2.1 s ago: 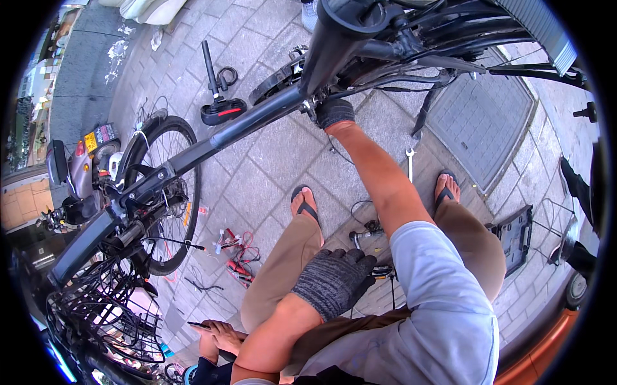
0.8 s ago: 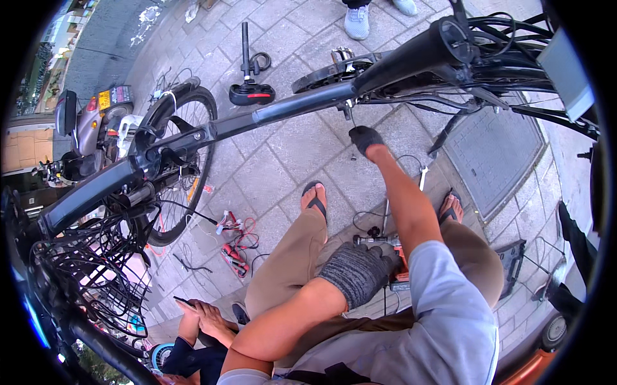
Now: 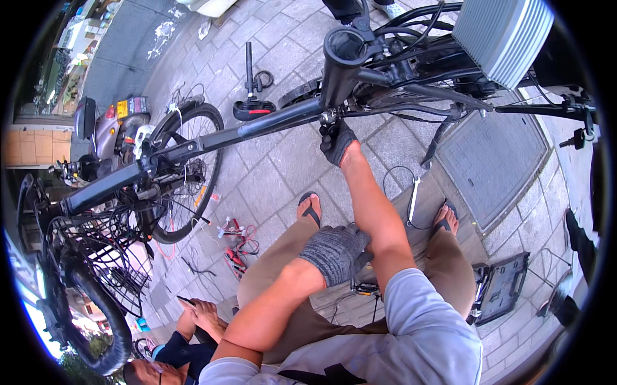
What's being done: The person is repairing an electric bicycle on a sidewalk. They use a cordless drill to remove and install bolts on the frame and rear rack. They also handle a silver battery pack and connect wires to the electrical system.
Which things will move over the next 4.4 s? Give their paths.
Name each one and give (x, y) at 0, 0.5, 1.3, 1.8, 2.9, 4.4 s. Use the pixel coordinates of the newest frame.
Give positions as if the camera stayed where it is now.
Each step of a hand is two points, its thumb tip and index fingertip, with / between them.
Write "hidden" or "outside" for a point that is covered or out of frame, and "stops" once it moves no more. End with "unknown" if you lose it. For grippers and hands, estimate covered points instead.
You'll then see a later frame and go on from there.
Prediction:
left hand: (365, 255)/(361, 243) (328, 158)/(318, 151) (327, 139)/(321, 134) (327, 136)/(307, 109) (330, 135)/(314, 108) (361, 228)/(360, 207)
right hand: (339, 116)/(329, 126) (337, 122)/(326, 131) (341, 132)/(328, 138) (339, 130)/(322, 136) (335, 147)/(341, 141) unknown

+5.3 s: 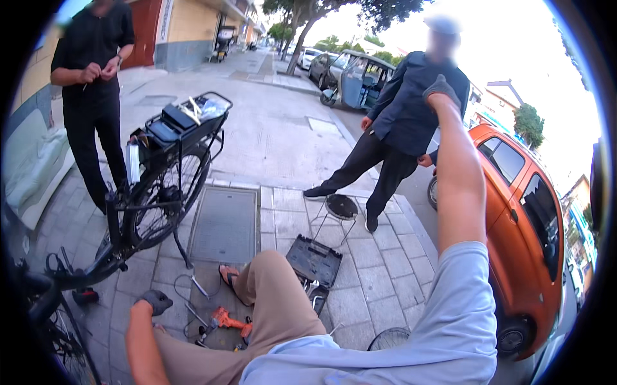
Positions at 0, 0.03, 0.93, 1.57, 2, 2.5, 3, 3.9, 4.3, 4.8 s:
left hand: (170, 305)/(164, 302) (170, 305)/(164, 303) (161, 308)/(153, 308) (203, 324)/(199, 321) (243, 338)/(239, 335) (173, 313)/(166, 307) (137, 291)/(126, 282) (119, 283)/(104, 268) (120, 283)/(107, 266) (122, 282)/(108, 263)
right hand: (430, 89)/(439, 76) (430, 89)/(440, 77) (256, 172)/(256, 172) (270, 283)/(276, 285) (278, 292)/(284, 293) (272, 229)/(280, 232) (241, 161)/(243, 156) (135, 269)/(128, 263) (127, 269)/(124, 266) (129, 270)/(125, 267)

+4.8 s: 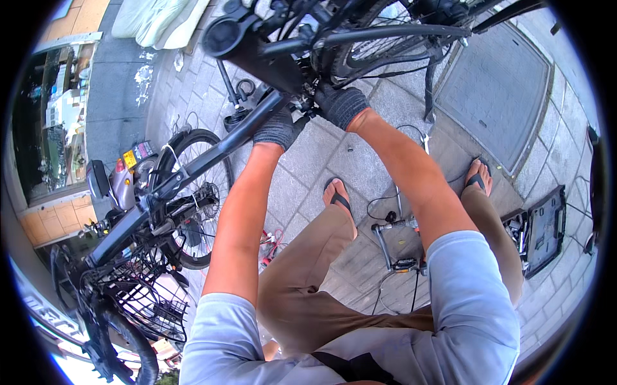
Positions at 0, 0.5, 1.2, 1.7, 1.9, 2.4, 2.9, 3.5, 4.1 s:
left hand: (306, 121)/(287, 90) (310, 113)/(296, 94) stops
right hand: (325, 103)/(319, 96) (324, 109)/(325, 86) (324, 109)/(325, 85) (325, 107)/(325, 81) (324, 108)/(324, 83) (323, 109)/(324, 84) (324, 109)/(325, 88) (325, 109)/(324, 83) (323, 109)/(325, 88)

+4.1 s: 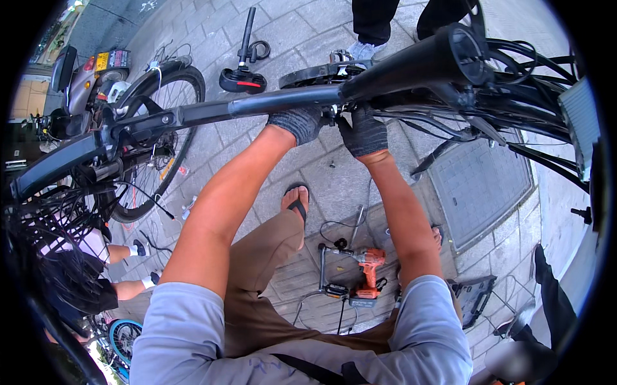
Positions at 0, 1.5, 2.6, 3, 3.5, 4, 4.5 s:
left hand: (327, 118)/(324, 96) (320, 121)/(310, 89) (323, 123)/(311, 93) (325, 121)/(314, 93) (326, 121)/(315, 90) (321, 118)/(317, 94) (326, 144)/(322, 114)
right hand: (340, 121)/(353, 104) (340, 115)/(330, 114) (327, 99)/(321, 90) (333, 116)/(334, 108) (347, 110)/(344, 106) (350, 120)/(352, 115) (381, 99)/(376, 108)

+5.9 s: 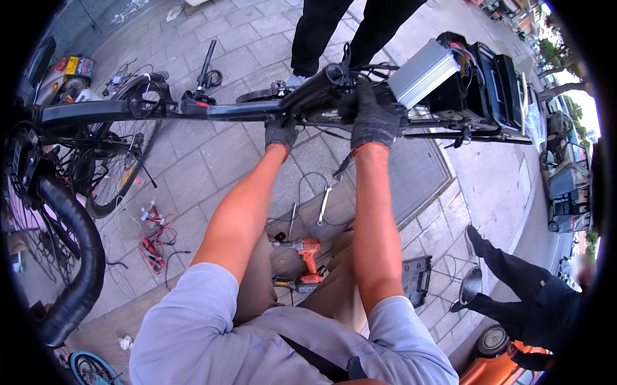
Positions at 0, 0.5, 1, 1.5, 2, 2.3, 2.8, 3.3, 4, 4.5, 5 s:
left hand: (293, 118)/(291, 116) (299, 119)/(305, 125) (290, 114)/(293, 112) (276, 110)/(284, 106) (278, 111)/(285, 105) (282, 114)/(286, 106) (286, 112)/(287, 106) (284, 108)/(286, 104) (263, 125)/(271, 119) (261, 118)/(269, 108) (259, 118)/(265, 106)
right hand: (365, 82)/(354, 88) (409, 109)/(398, 108) (418, 118)/(407, 115) (415, 118)/(403, 112) (412, 116)/(398, 110) (412, 115)/(397, 109) (406, 115)/(399, 119) (407, 112)/(396, 109) (419, 122)/(405, 112) (417, 118)/(400, 110) (416, 119)/(399, 113)

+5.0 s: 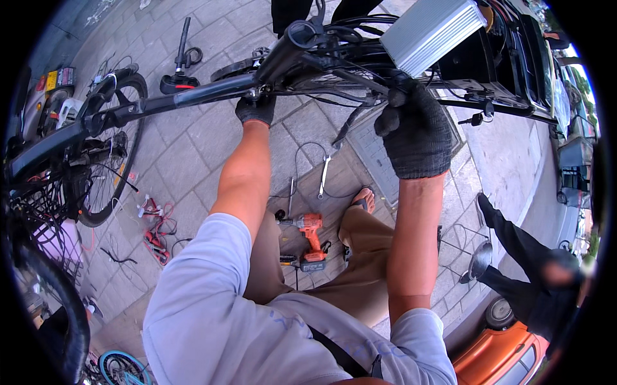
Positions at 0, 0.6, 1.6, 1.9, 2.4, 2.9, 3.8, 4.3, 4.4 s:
silver ribbed controller box with wires: (432, 34) (432, 34) (432, 34) (432, 34) (432, 34) (432, 34) outside outside outside
thin black cable: (330, 101) (330, 101) hidden hidden (318, 150) (332, 181) (306, 190) (281, 172) (276, 174)
left hand: (248, 93)/(253, 79) (240, 93)/(255, 84) (320, 99)/(312, 86) (350, 123)/(349, 115) (344, 183)/(343, 170) (390, 87)/(357, 19) (373, 8)/outside (365, 20)/outside (362, 21)/outside
right hand: (426, 92)/(404, 84) (409, 87)/(400, 79) (329, 133)/(321, 118) (346, 151)/(338, 134) (376, 132)/(359, 118) (380, 134)/(366, 138) (361, 103)/(351, 103) (369, 80)/(352, 83) (366, 80)/(348, 82)

